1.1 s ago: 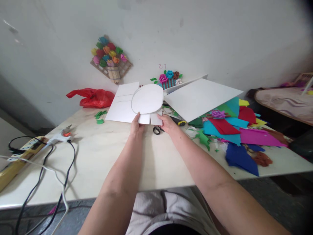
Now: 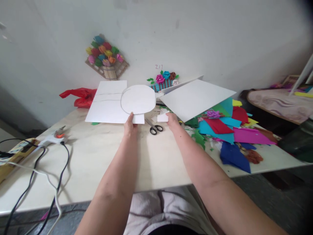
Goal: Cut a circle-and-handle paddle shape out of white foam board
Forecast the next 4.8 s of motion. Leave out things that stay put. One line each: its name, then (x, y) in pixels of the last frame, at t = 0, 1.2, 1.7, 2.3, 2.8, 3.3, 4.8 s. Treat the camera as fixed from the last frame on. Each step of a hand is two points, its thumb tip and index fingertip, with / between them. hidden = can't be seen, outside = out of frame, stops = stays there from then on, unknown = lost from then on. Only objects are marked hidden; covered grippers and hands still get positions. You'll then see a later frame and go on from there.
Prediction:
white foam board with drawn paddle outline: (121, 102) (121, 99) (120, 100) (120, 99) (128, 96) (127, 103) (112, 110)
left hand: (133, 113)/(130, 111) (135, 113)/(133, 111) (135, 113)/(133, 112) (136, 112)/(134, 111) (135, 112)/(137, 111) (131, 113)/(131, 110) (123, 114)/(124, 112)
right hand: (165, 114)/(164, 114) (159, 115)/(159, 114) (153, 116)/(151, 118) (154, 112)/(152, 115) (156, 109)/(157, 113) (156, 111)/(155, 115) (153, 129)/(153, 130)

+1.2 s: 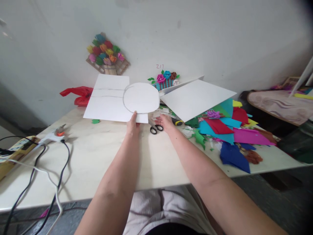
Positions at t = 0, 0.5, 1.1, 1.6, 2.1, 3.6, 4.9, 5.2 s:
white foam board with drawn paddle outline: (122, 99) (121, 99) (121, 98) (129, 95) (127, 102) (113, 109) (119, 107) (122, 106)
black-handled scissors: (154, 127) (154, 127) (154, 127) (154, 127) (154, 127) (156, 126) (151, 121) (152, 120)
left hand: (136, 112)/(134, 111) (136, 112)/(134, 111) (137, 111)/(135, 111) (136, 111)/(138, 110) (132, 112)/(131, 110) (124, 114)/(125, 111) (128, 112)/(129, 109) (130, 112)/(131, 109)
right hand: (159, 115)/(159, 114) (154, 115)/(152, 118) (155, 111)/(153, 115) (157, 109)/(158, 112) (156, 110)/(155, 115) (154, 128)/(153, 129) (146, 116)/(148, 123) (146, 117)/(149, 123)

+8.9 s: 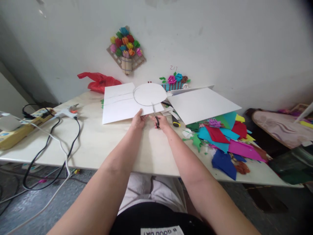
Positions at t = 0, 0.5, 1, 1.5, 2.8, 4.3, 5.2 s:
white foam board with drawn paddle outline: (134, 101) (135, 100) (135, 102) (135, 102) (137, 101) (121, 102) (136, 100)
black-handled scissors: (156, 118) (158, 118) (157, 117) (157, 116) (158, 115) (158, 121) (157, 125)
left hand: (142, 109)/(141, 107) (143, 110)/(143, 107) (143, 110)/(142, 108) (142, 109)/(141, 107) (144, 110)/(144, 107) (134, 107)/(134, 104) (141, 108)/(140, 107)
right hand: (150, 116)/(153, 120) (151, 113)/(153, 120) (150, 115)/(154, 121) (149, 116)/(152, 120) (151, 114)/(155, 118) (156, 125)/(158, 125) (155, 119)/(157, 121)

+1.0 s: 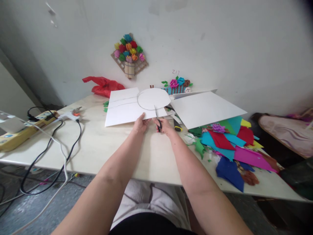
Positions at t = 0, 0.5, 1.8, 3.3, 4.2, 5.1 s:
white foam board with drawn paddle outline: (137, 105) (136, 105) (139, 105) (123, 105) (138, 103) (142, 102)
black-handled scissors: (158, 121) (158, 120) (159, 119) (160, 125) (158, 129) (158, 129)
left hand: (145, 114)/(144, 111) (144, 113)/(143, 111) (146, 113)/(145, 111) (136, 110)/(136, 108) (143, 112)/(141, 110) (143, 112)/(141, 110)
right hand: (151, 119)/(156, 124) (151, 120)/(153, 123) (152, 118)/(156, 122) (157, 129)/(159, 129) (157, 123)/(158, 125) (158, 119)/(158, 120)

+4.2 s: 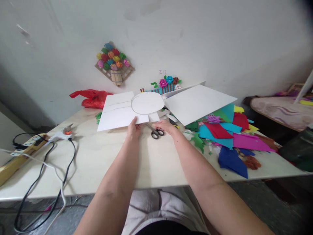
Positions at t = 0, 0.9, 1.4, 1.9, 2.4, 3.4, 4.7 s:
small white foam board offcut: hidden (154, 121) (153, 118) (155, 122) (161, 120) hidden hidden
right hand: (153, 126)/(154, 127) (154, 121)/(153, 122) (156, 120)/(156, 120) (154, 121)/(155, 122) (161, 119)/(161, 120) (167, 118)/(167, 117) (158, 130)/(156, 127)

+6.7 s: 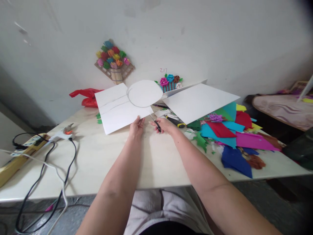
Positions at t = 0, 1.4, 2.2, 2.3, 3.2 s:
white foam board with drawn paddle outline: (127, 104) (131, 104) (135, 103) stops

